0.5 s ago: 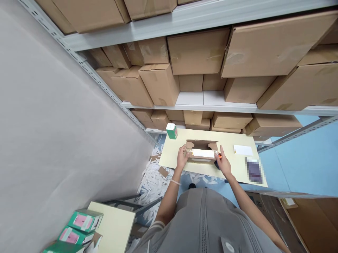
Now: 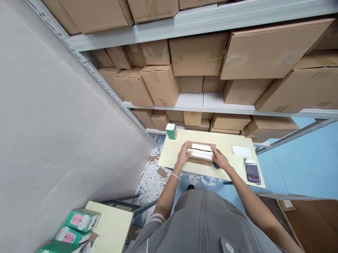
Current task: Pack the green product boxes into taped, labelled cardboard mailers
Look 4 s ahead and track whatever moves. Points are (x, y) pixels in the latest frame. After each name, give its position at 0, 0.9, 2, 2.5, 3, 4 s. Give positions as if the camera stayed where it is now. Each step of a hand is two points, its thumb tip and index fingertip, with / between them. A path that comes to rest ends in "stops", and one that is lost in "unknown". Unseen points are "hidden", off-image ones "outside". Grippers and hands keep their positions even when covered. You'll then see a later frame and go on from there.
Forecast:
small brown cardboard mailer: (201, 153) (197, 151) (197, 160) (197, 163) (198, 154) (198, 153)
orange and blue tape dispenser: (216, 164) (216, 164) (216, 164) (216, 164) (216, 164) (216, 149)
left hand: (190, 154)/(187, 141) (189, 150)/(187, 143) (187, 160)/(186, 152) (187, 161)/(186, 154) (190, 152)/(188, 144) (199, 156)/(196, 147)
right hand: (214, 157)/(211, 145) (208, 153)/(210, 145) (208, 163)/(209, 154) (207, 164)/(209, 157) (208, 154)/(210, 148) (221, 159)/(221, 159)

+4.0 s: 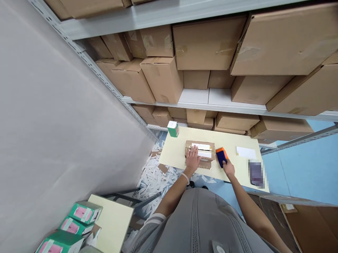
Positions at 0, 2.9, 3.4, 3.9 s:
orange and blue tape dispenser: (222, 157) (192, 149) (194, 148) (196, 149)
left hand: (201, 157)/(198, 147) (187, 150)/(186, 153) (188, 147)/(189, 141) (190, 151)/(190, 143)
right hand: (224, 161)/(224, 160) (203, 141)/(209, 149) (203, 141)/(209, 150) (199, 141)/(207, 148)

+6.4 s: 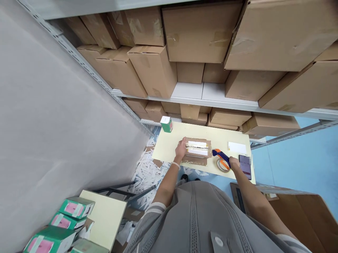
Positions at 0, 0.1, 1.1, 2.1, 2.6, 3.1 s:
small brown cardboard mailer: (197, 150) (196, 150) (198, 150) (189, 145) (191, 148) (195, 143)
left hand: (184, 144)/(185, 138) (184, 143)/(184, 137) (190, 143)/(188, 135) (195, 143)/(195, 135) (184, 141)/(178, 135) (175, 135)/(180, 137)
right hand: (231, 158)/(229, 161) (233, 161)/(232, 164) (212, 150)/(213, 144) (196, 142)/(199, 135) (198, 144)/(202, 137) unknown

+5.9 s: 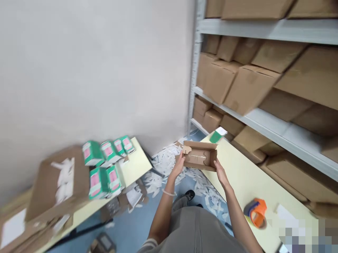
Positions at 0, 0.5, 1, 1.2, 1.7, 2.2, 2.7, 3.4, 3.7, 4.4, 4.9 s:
small brown cardboard mailer: (200, 156) (152, 172) (130, 166) (111, 168) (113, 169) (112, 170) (111, 169) (107, 170) (108, 171) (106, 170) (101, 170)
bunch of white packing paper: hidden hidden hidden hidden hidden hidden (60, 183) (36, 175) (72, 171) (102, 171) (99, 174)
left hand: (184, 157)/(182, 150) (134, 188)/(130, 180) (105, 181)/(106, 175) (85, 182)/(88, 177) (55, 177)/(61, 175) (83, 177)/(81, 177) (64, 184)/(67, 183) (30, 181)/(32, 175) (63, 175)/(67, 173) (101, 166)/(104, 161) (88, 177)/(92, 170)
right hand: (214, 161)/(215, 155) (167, 164)/(166, 159) (145, 159)/(149, 156) (127, 160)/(133, 158) (120, 163)/(128, 159) (117, 163)/(128, 159) (117, 163)/(128, 159) (115, 164)/(123, 159) (113, 164)/(121, 160) stops

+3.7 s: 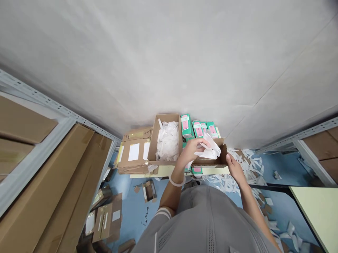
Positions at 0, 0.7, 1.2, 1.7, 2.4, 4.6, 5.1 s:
small brown cardboard mailer: (211, 156) (210, 154) (209, 153) (208, 153) (242, 160) outside outside
bunch of white packing paper: (209, 148) (210, 155) (209, 156) (208, 156) (243, 162) outside outside
left hand: (207, 149)/(210, 149) (213, 150)/(219, 148) (199, 153)/(201, 148) (198, 159)/(193, 150) (229, 163)/(222, 151) outside outside
right hand: (227, 156)/(225, 152) (226, 155)/(225, 151) (226, 154)/(225, 151) (227, 155)/(225, 151) (272, 175)/(266, 167) outside outside

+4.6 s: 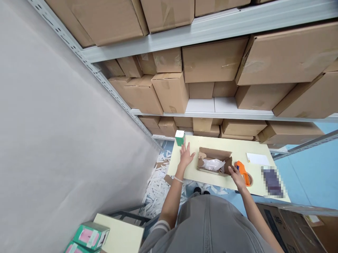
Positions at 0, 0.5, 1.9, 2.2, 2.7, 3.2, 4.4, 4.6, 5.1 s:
green product box: (180, 138) (180, 135) (210, 158) (219, 163) (218, 164) (219, 165) (214, 161) stops
left hand: (195, 154)/(189, 143) (187, 136)/(182, 129) (201, 154)/(198, 149) (211, 158)/(209, 153) (209, 159)/(208, 155) (208, 161)/(209, 157) (206, 173)/(203, 159) (204, 171)/(200, 157) (201, 163)/(198, 155)
right hand: (229, 166)/(228, 164) (228, 171)/(231, 168) (230, 169)/(231, 164) (234, 169)/(232, 165) (233, 170)/(233, 165) (233, 170)/(232, 164) (226, 171)/(230, 160) (222, 172)/(225, 161) (228, 169)/(227, 162)

